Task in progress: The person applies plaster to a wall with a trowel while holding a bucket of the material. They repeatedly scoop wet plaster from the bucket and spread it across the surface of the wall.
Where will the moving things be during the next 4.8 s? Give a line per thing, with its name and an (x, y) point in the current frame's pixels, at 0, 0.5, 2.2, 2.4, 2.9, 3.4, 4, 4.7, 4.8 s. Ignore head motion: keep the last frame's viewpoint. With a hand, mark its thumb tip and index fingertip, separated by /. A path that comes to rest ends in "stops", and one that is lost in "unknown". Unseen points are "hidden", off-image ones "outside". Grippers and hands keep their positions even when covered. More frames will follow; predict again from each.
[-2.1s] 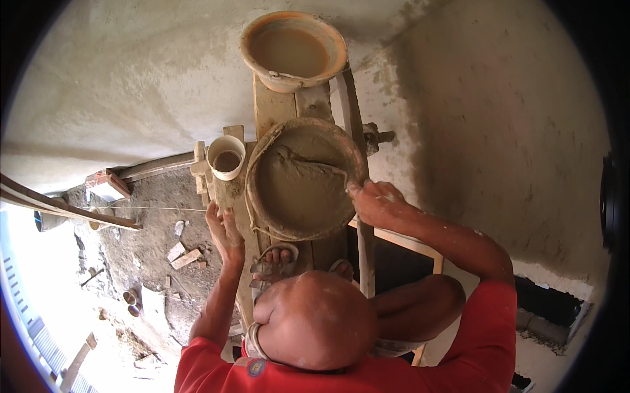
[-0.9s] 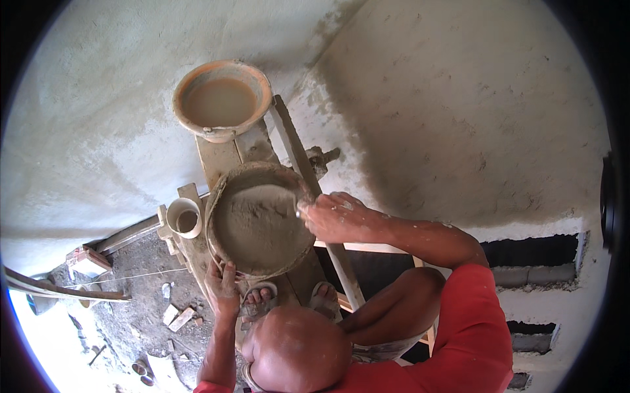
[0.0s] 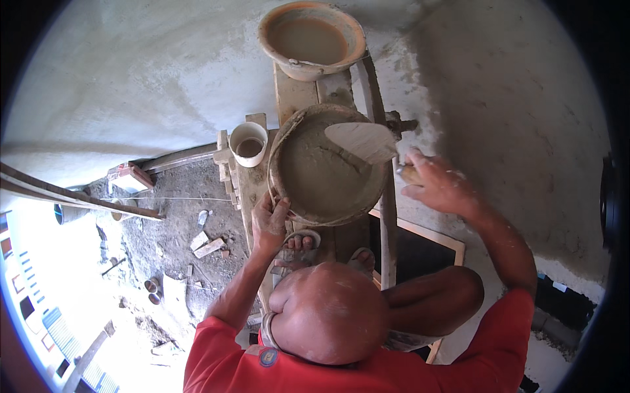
wooden-handled trowel: (378, 148) (349, 184) (459, 128) (381, 131) (347, 170) (387, 122) (471, 95) (354, 172) (359, 166)
right hand: (407, 181)/(409, 166) (367, 191)/(373, 183) (473, 148)/(475, 130) (416, 163)/(414, 143) (380, 190)/(380, 171) (431, 150)/(431, 123) (481, 112)/(482, 98) (386, 189)/(382, 172) (389, 185)/(386, 168)

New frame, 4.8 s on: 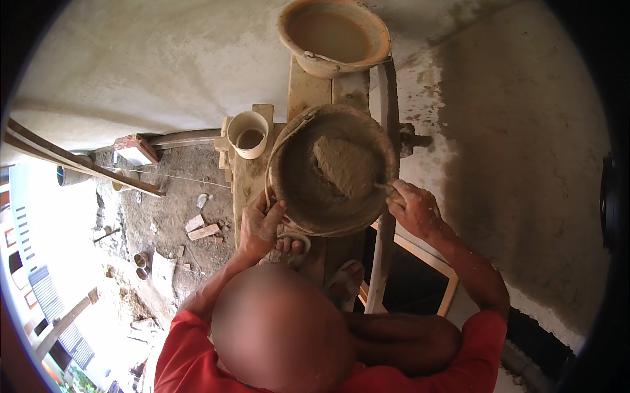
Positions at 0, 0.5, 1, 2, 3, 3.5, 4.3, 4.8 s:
wooden-handled trowel: (362, 176) (386, 130) (506, 87) (364, 179) (507, 58) (395, 156) (416, 101) (528, 60)
right hand: (391, 201)/(390, 182) (430, 163)/(435, 137) (502, 98)/(507, 96) (389, 201)/(392, 185) (504, 72)/(511, 70) (424, 187)/(422, 167) (457, 137)/(461, 110) (523, 74)/(531, 73)

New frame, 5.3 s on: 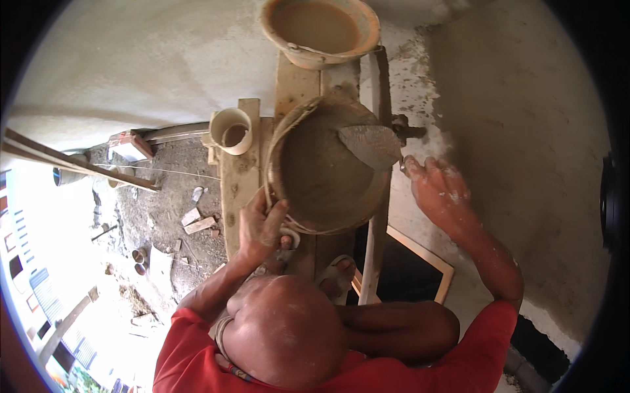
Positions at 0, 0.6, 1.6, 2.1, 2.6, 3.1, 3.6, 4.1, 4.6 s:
wooden-handled trowel: (384, 152) (353, 169) (561, 68) (370, 164) (354, 168) (453, 88) (422, 155) (340, 187) (363, 177)
mud-coated plaster bucket: (329, 165) (324, 167) (313, 169) (330, 166) (320, 167) (316, 168) (323, 168) (326, 168) (318, 168)
left hand: (280, 201)/(282, 196) (273, 201)/(277, 196) (264, 203)/(271, 190) (282, 201)/(284, 190) (268, 200)/(273, 191) (263, 200)/(268, 192) (274, 199)/(279, 190) (278, 201)/(282, 191) (265, 197)/(270, 187)
right hand: (416, 180)/(411, 165) (385, 198)/(386, 179) (559, 86)/(565, 79) (396, 191)/(394, 178) (389, 202)/(390, 180) (504, 133)/(498, 117) (461, 188)/(462, 162) (373, 213)/(371, 192) (405, 219)/(411, 187)

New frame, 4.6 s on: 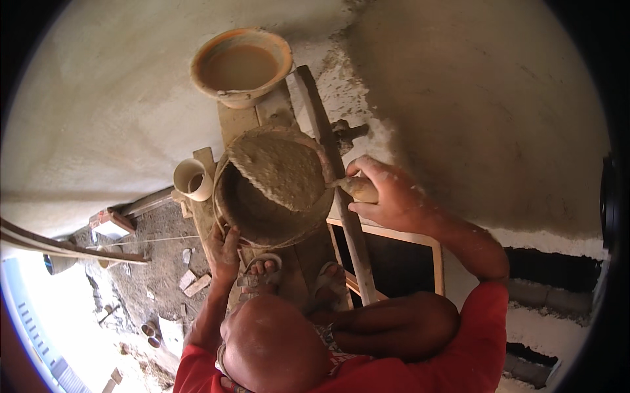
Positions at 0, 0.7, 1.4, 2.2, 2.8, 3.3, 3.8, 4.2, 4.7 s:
wooden-handled trowel: (305, 180) (405, 146) (303, 189) (514, 98) (332, 156) (305, 191) (350, 64) (529, 30) (333, 160)
mud-coated plaster bucket: (274, 189) (280, 186) (282, 185) (290, 185) (285, 185) (281, 186) (275, 187) (276, 188) (287, 183)
left hand: (235, 226)/(238, 217) (241, 225)/(245, 218) (242, 227)/(244, 221) (235, 227)/(238, 217) (251, 223)/(250, 219) (244, 224)/(244, 222) (234, 226)/(238, 219) (239, 230)/(243, 221) (254, 222)/(253, 217)
right hand: (355, 203)/(351, 175) (431, 170)/(430, 146) (336, 213)/(330, 195) (506, 113)/(511, 105) (359, 179)/(358, 167) (339, 210)/(337, 191) (440, 118)/(417, 66) (532, 53)/(535, 51) (364, 180)/(357, 164)

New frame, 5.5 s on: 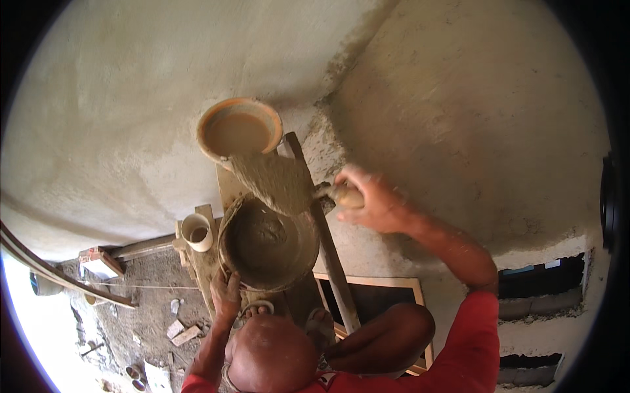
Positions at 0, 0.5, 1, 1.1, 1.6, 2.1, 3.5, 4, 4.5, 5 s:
wooden-handled trowel: (295, 189) (480, 59) (329, 214) (320, 221) (298, 246) (332, 96) (288, 246) (330, 127) (526, 41) (327, 211)
mud-coated plaster bucket: (269, 242) (279, 241) (282, 238) (279, 239) (279, 239) (271, 242) (277, 240) (276, 240) (275, 239) (283, 236)
left hand: (237, 272)/(239, 266) (242, 275)/(244, 268) (252, 270)/(250, 268) (252, 270)/(250, 269) (248, 272)/(246, 268) (237, 273)/(240, 267) (252, 270)/(250, 265) (238, 270)/(241, 264) (240, 271)/(242, 263) (253, 269)/(250, 264)
right hand: (342, 211)/(340, 183) (475, 79)/(482, 79) (364, 229)/(360, 214) (346, 237)/(344, 224) (327, 259)/(321, 244) (397, 122)/(383, 97) (318, 261)/(313, 246) (378, 163)/(376, 132) (528, 60)/(535, 62) (355, 220)/(354, 210)

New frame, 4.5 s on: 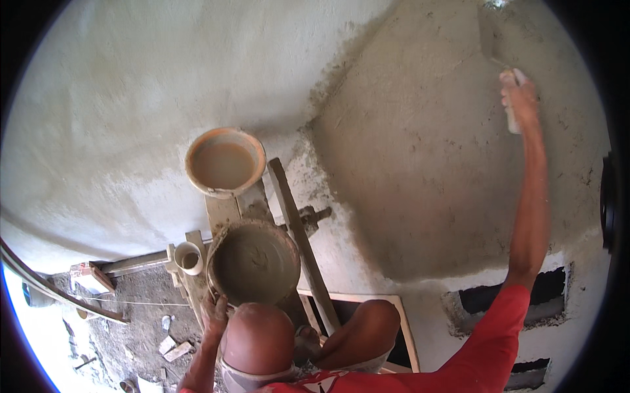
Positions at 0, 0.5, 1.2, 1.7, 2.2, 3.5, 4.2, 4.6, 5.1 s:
wooden-handled trowel: (493, 57) (298, 237) (274, 245) (366, 180) (347, 220) (308, 98) (366, 116) (286, 248) (268, 260)
left hand: (223, 295)/(225, 288) (235, 293)/(231, 288) (224, 295)/(223, 286) (217, 295)/(219, 287) (228, 294)/(227, 288) (220, 292)/(219, 287) (223, 299)/(220, 290) (239, 296)/(231, 282) (231, 295)/(225, 280)
right hand: (494, 78)/(502, 77) (325, 244)/(324, 234) (305, 264)/(303, 247) (415, 203)/(405, 183) (379, 236)/(375, 218) (365, 133)/(360, 105) (398, 140)/(398, 123) (302, 259)/(305, 252) (294, 271)/(288, 258)

